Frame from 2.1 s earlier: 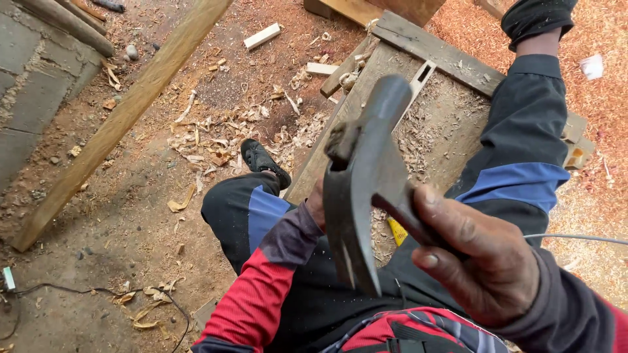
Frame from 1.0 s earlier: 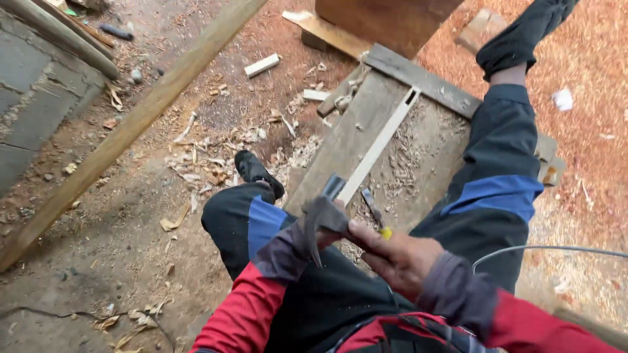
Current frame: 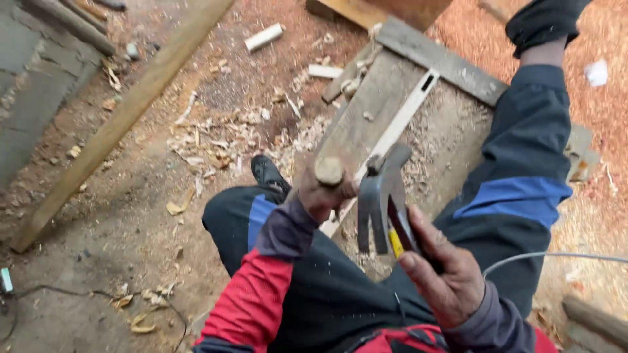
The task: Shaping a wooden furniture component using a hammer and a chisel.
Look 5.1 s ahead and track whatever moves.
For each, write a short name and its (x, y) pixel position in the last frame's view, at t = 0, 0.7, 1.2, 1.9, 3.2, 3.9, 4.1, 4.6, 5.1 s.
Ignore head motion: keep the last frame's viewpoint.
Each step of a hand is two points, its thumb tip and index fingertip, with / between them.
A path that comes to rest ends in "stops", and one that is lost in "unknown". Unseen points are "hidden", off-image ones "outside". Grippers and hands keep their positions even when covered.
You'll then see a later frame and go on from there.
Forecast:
claw hammer with dark wooden handle: (397, 216) (390, 217) (385, 215) (372, 229) (420, 220) (420, 180) (467, 139) (507, 85) (410, 176)
wooden-handled chisel: (329, 176) (321, 168) (318, 167) (334, 217) (365, 188) (366, 145) (378, 146) (380, 140) (375, 167)
left hand: (360, 183)/(349, 186) (350, 169)/(337, 175) (346, 168)/(335, 175) (343, 185)/(355, 182) (386, 210)/(402, 184) (388, 150)/(375, 153) (405, 156)/(390, 155) (400, 148)/(396, 143) (390, 162)/(386, 146)
right hand: (406, 253)/(413, 209) (396, 250)/(400, 205) (393, 252)/(396, 208) (393, 273)/(382, 220) (416, 240)/(428, 201) (416, 201)/(433, 162) (452, 152)/(455, 140) (484, 91)/(483, 116) (402, 183)/(412, 192)

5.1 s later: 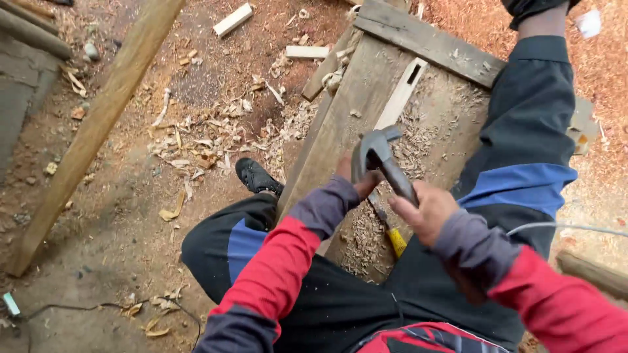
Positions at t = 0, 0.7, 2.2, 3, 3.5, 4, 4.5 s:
claw hammer with dark wooden handle: (404, 188) (434, 204) (437, 169) (469, 217) (446, 189) (397, 207) (375, 154)
wooden-handled chisel: (367, 175) (313, 177) (374, 162) (361, 153) (372, 152) (340, 208) (297, 305)
pale wooden strip with mortise slots: (387, 120) (387, 120) (387, 120) (387, 120) (387, 120) (387, 120) (385, 134)
left hand: (382, 169)/(376, 150) (350, 178)/(330, 190) (392, 166)/(388, 159) (384, 154)/(368, 149) (399, 155)/(382, 150) (374, 225)/(350, 216) outside
right hand: (397, 198)/(409, 204) (409, 227)/(416, 213) (438, 196)/(437, 186) (447, 226)/(455, 220) (422, 193)/(434, 190) (378, 213)/(386, 215) (351, 167)/(373, 166)

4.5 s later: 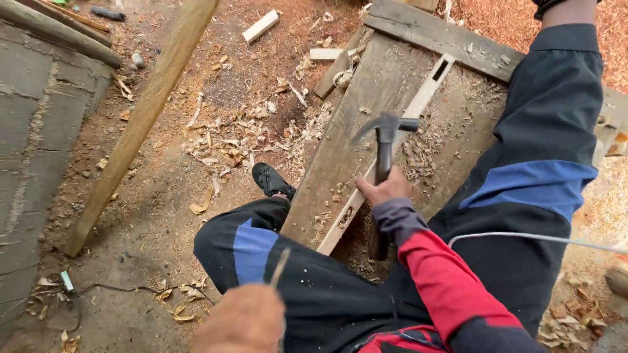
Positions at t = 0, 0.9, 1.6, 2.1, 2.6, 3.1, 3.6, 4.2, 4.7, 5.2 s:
claw hammer with dark wooden handle: (384, 167) (383, 180) (420, 183) (403, 195) (408, 217) (434, 263) (403, 234) (571, 234) (417, 232) (531, 263)
wooden-handled chisel: (272, 289) (294, 327) (418, 245) (410, 260) (303, 201) (334, 184) (342, 194) (351, 200) (316, 260) (390, 304)
pale wooden strip with mortise slots: (392, 147) (375, 164) (383, 149) (387, 163) stops
left hand: outside/(264, 341) (339, 301)/(314, 293) (356, 220)/(340, 212) (360, 241)/(364, 202) (343, 206)/(326, 187) (370, 190)/(351, 185) (364, 195)/(358, 186) (380, 186)/(371, 178) (351, 258)/(332, 257) (411, 288)/(385, 285)
right hand: (360, 179)/(382, 178) (360, 190)/(375, 194) (406, 208)/(411, 202) (391, 216)/(393, 214) (386, 228)/(390, 219) (445, 276)/(422, 255) (401, 267)/(407, 251) (423, 252)/(440, 238) (401, 236)/(402, 247) (455, 284)/(452, 281)

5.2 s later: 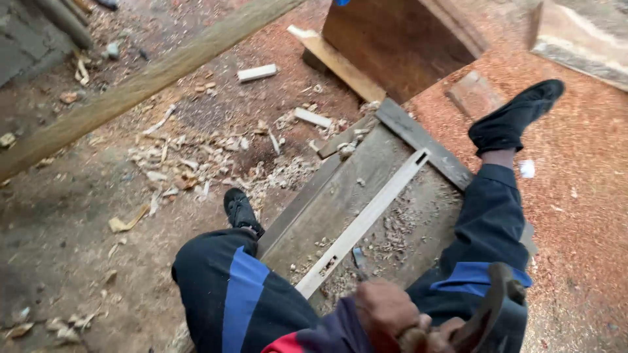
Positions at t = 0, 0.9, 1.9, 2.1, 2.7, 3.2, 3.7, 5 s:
claw hammer with dark wooden handle: (488, 319) (416, 267) (417, 264) (415, 262) (409, 264) (407, 283) (433, 292) (439, 305)
wooden-handled chisel: (407, 335) (354, 284) (365, 275) (366, 272) hidden hidden hidden (388, 308)
left hand: (431, 321)/(402, 317) (385, 305)/(367, 303) (394, 291)/(378, 292) (395, 289)/(379, 289) (399, 254)/(402, 244) (358, 251)/(351, 247) (368, 256)/(366, 245) (415, 333)/(402, 319)
right hand: (423, 331)/(419, 329) (429, 272)/(400, 274) (426, 267)/(396, 270) (424, 266)/(395, 271) (414, 282)/(411, 275) (407, 308)/(418, 296) (460, 346)/(431, 314) (448, 314)/(423, 310)

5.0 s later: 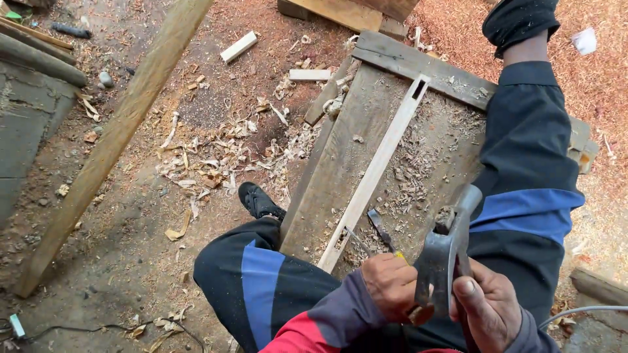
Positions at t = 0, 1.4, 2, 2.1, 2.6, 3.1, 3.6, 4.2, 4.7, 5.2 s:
claw hammer with dark wooden handle: (456, 270) (401, 306) (435, 281) (437, 276) (427, 256) (423, 254) (375, 227) (366, 253) (385, 247) (386, 267)
wooden-handled chisel: (397, 284) hidden (268, 250) (279, 236) (286, 217) (288, 210) (298, 216) hidden hidden hidden
left hand: (431, 306)/(413, 294) (377, 246)/(370, 244) (290, 255)/(301, 252) (262, 224)/(292, 218) (288, 200)/(282, 204) (286, 189)/(281, 195) (317, 220)/(310, 200) (354, 216)/(346, 208) (371, 222)/(361, 217) (360, 306)/(361, 294)
right hand: (466, 281)/(442, 275) (408, 338)/(422, 321) (443, 288)/(420, 292) (445, 287)/(416, 289) (432, 258)/(408, 269) (430, 255)/(404, 267) (377, 252)/(379, 248) (374, 288)/(387, 263) (381, 266)/(407, 261) (389, 285)/(401, 298)

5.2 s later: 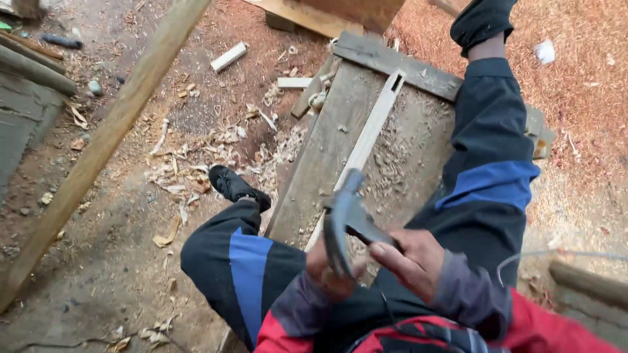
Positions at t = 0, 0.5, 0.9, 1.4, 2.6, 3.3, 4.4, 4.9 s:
claw hammer with dark wooden handle: (373, 235) (422, 252) (412, 232) (401, 214) (399, 177) (425, 184) (416, 144) (410, 144)
wooden-handled chisel: hidden (314, 199) (323, 150) (336, 154) (357, 163) (331, 158) (369, 141) (364, 151)
left hand: (350, 264)/(350, 258) (355, 214)/(329, 197) (336, 138)/(334, 145) (366, 156)/(347, 162) (380, 173)/(376, 166) (361, 156)/(342, 165) (385, 145)/(378, 141) (382, 152)/(378, 148)
right hand: (376, 248)/(388, 265) (396, 272)/(409, 268) (389, 244)/(394, 247) (385, 227)/(383, 219) (388, 191)/(396, 196) (414, 190)/(416, 201) (403, 146)/(411, 156) (388, 157)/(395, 170)

